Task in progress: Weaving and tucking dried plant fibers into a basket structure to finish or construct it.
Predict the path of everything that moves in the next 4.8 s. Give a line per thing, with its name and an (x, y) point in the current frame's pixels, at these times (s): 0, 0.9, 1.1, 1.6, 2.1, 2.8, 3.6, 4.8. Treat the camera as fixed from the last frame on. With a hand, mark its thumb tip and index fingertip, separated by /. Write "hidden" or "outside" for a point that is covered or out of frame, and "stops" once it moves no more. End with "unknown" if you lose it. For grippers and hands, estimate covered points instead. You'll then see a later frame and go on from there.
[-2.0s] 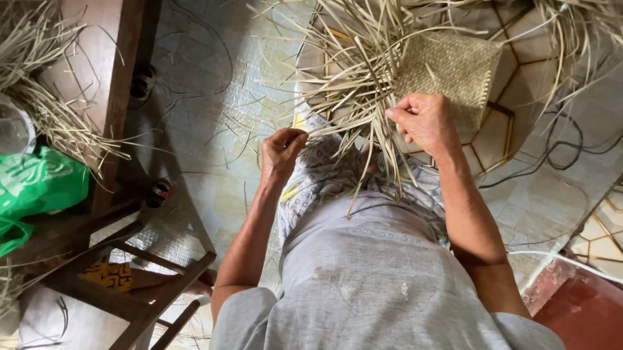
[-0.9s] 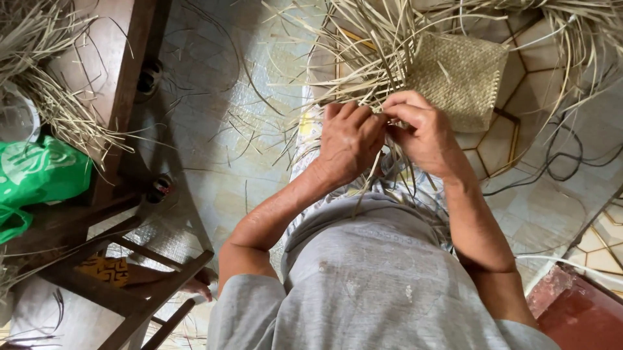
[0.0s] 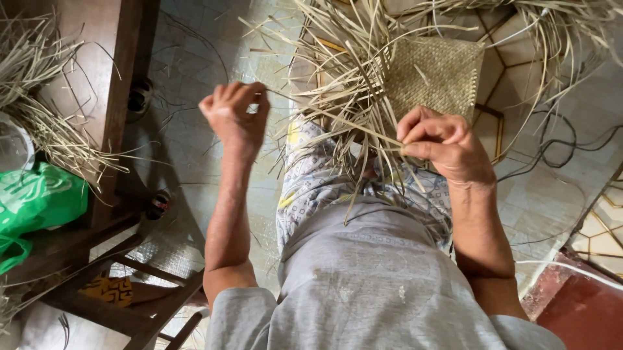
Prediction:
partly woven straw basket with loose fibers: (415, 83) (412, 77) (418, 74) (402, 80) (410, 85) (414, 83) (400, 82) (399, 77)
left hand: (260, 96)/(264, 92) (329, 127)/(328, 130) (268, 99)/(277, 119) outside unknown
right hand: (403, 151)/(404, 151) (330, 130)/(326, 131) (324, 150)/(323, 157) (365, 124)/(363, 108) (417, 118)/(417, 112) (373, 131)/(377, 136) (367, 128)/(372, 137) (350, 109)/(352, 108)

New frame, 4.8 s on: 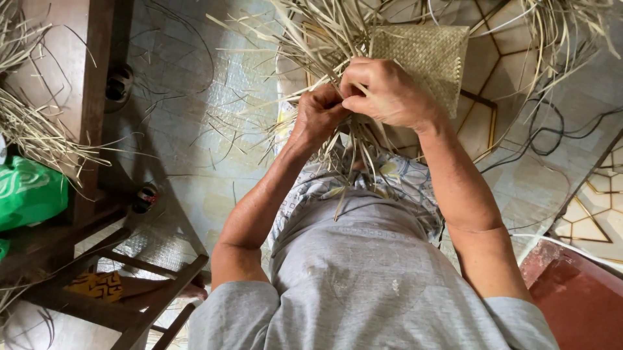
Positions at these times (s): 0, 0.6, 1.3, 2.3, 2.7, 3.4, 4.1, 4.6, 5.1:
partly woven straw basket with loose fibers: (399, 68) (403, 76) (407, 76) (404, 80) (405, 79) (406, 84) (408, 86) (403, 83) (399, 84)
left hand: (353, 104)/(347, 110) (353, 102)/(351, 100) (356, 107)/(356, 104) (358, 104)/(358, 107) (360, 103)/(358, 105) (363, 112)/(364, 112) (368, 109)/(365, 111) (360, 109)/(360, 109) (356, 100)/(359, 103)
right hand: (347, 101)/(351, 100) (350, 97)/(357, 99) (351, 88)/(356, 91) (365, 113)/(362, 107) (365, 119)/(357, 102) (363, 97)/(362, 93) (368, 109)/(366, 110) (362, 95)/(360, 94) (366, 107)/(357, 101)

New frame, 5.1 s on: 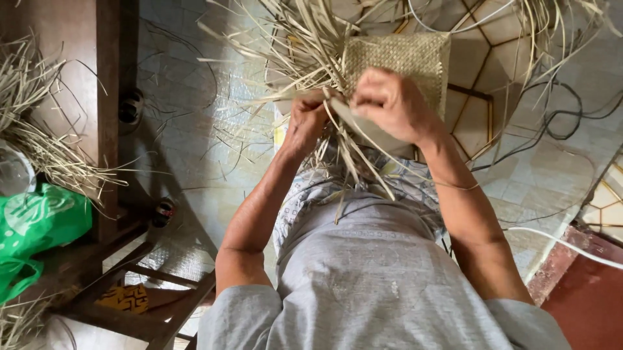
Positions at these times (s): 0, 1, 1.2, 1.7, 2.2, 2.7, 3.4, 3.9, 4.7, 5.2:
partly woven straw basket with loose fibers: (384, 83) (391, 72) (398, 71) (442, 110) (427, 103) (425, 98) (419, 93) (418, 94) (416, 100) (417, 95)
left hand: (342, 103)/(347, 104) (254, 34)/(246, 36) (297, 93)/(294, 101) (399, 115)/(396, 113) (390, 113)/(382, 113) (389, 112)/(380, 109) (378, 107)/(370, 104) (369, 99)/(366, 112) (362, 120)/(361, 116) (363, 117)/(362, 110)
right hand: (353, 108)/(343, 103) (363, 140)/(359, 135) (361, 135)/(361, 129) (383, 146)/(373, 147) (387, 137)/(381, 135) (389, 121)/(388, 110) (377, 108)/(380, 100) (403, 159)/(391, 129) (373, 124)/(375, 126) (368, 107)/(368, 106)

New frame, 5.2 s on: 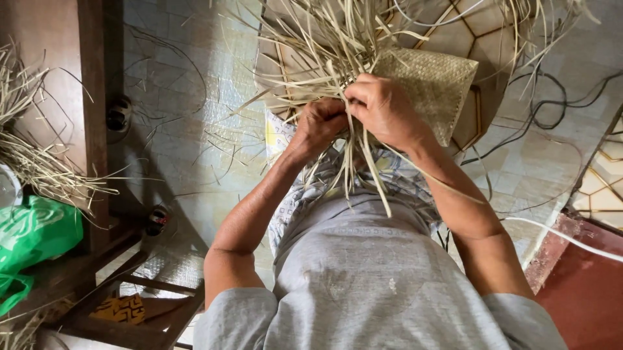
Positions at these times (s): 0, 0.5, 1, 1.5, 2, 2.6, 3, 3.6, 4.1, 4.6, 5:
partly woven straw basket with loose fibers: (407, 92) (402, 96) (403, 96) (401, 101) (396, 100) (402, 104) (407, 107) (402, 104) stops
left hand: (354, 117)/(354, 110) (354, 119)/(359, 115) (353, 117)/(355, 112) (353, 120)/(354, 119) (349, 109)/(350, 118) (360, 117)/(355, 121) (361, 128)/(353, 129) (358, 118)/(358, 120) (367, 118)/(359, 125) (368, 119)/(358, 123) (367, 112)/(358, 124)
right hand: (358, 107)/(359, 105) (356, 105)/(354, 100) (367, 106)/(362, 114) (353, 86)/(354, 91) (356, 122)/(354, 120) (364, 130)/(357, 117) (349, 91)/(352, 100) (361, 114)/(357, 106) (370, 118)/(369, 117) (369, 106)/(369, 104) (369, 127)/(367, 122)

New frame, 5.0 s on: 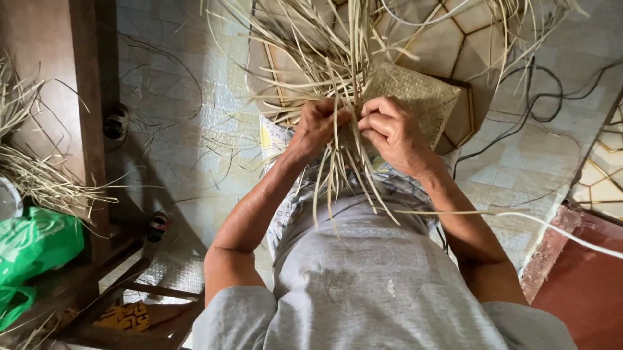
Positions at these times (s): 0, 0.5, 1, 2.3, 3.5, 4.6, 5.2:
left hand: (357, 115)/(348, 127) (359, 114)/(348, 123) (337, 91)/(332, 95) (350, 113)/(339, 117) (341, 132)/(335, 128) (337, 133)/(338, 133) (346, 135)/(347, 133)
right hand: (360, 130)/(357, 125) (458, 157)/(411, 166) (354, 149)/(356, 156) (355, 119)/(352, 109) (355, 137)/(359, 144) (357, 120)/(360, 118) (344, 123)/(340, 112)

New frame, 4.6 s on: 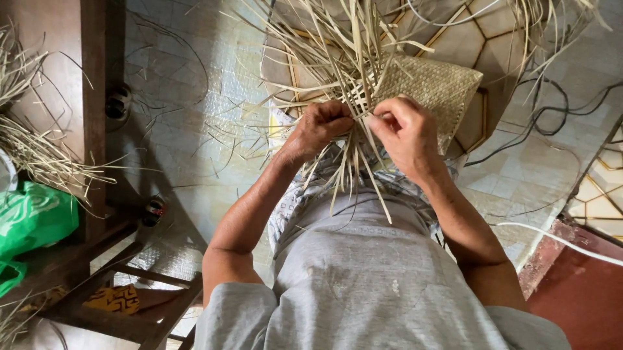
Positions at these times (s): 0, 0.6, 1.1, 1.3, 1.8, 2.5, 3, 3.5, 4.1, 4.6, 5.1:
partly woven straw basket with loose fibers: (409, 100) (411, 106) (408, 108) (409, 106) (409, 108) (409, 103) (409, 102) (411, 105) (409, 104) (412, 114) (407, 117)
left hand: (352, 127)/(353, 127) (361, 130)/(362, 128) (361, 122)/(360, 115) (359, 123)/(362, 117) (364, 124)/(362, 122) (361, 118)/(361, 116) (361, 114)/(361, 117) (366, 124)/(364, 126) (365, 115)/(359, 125) (376, 123)/(366, 128) (369, 125)/(362, 128)
right hand: (373, 116)/(377, 114) (359, 117)/(356, 106) (361, 111)/(359, 108) (363, 112)/(363, 109) (358, 92)/(358, 98) (355, 97)/(362, 95) (372, 126)/(368, 117) (359, 78)/(362, 86) (368, 128)/(368, 126) (366, 108)/(368, 108) (375, 113)/(372, 109)

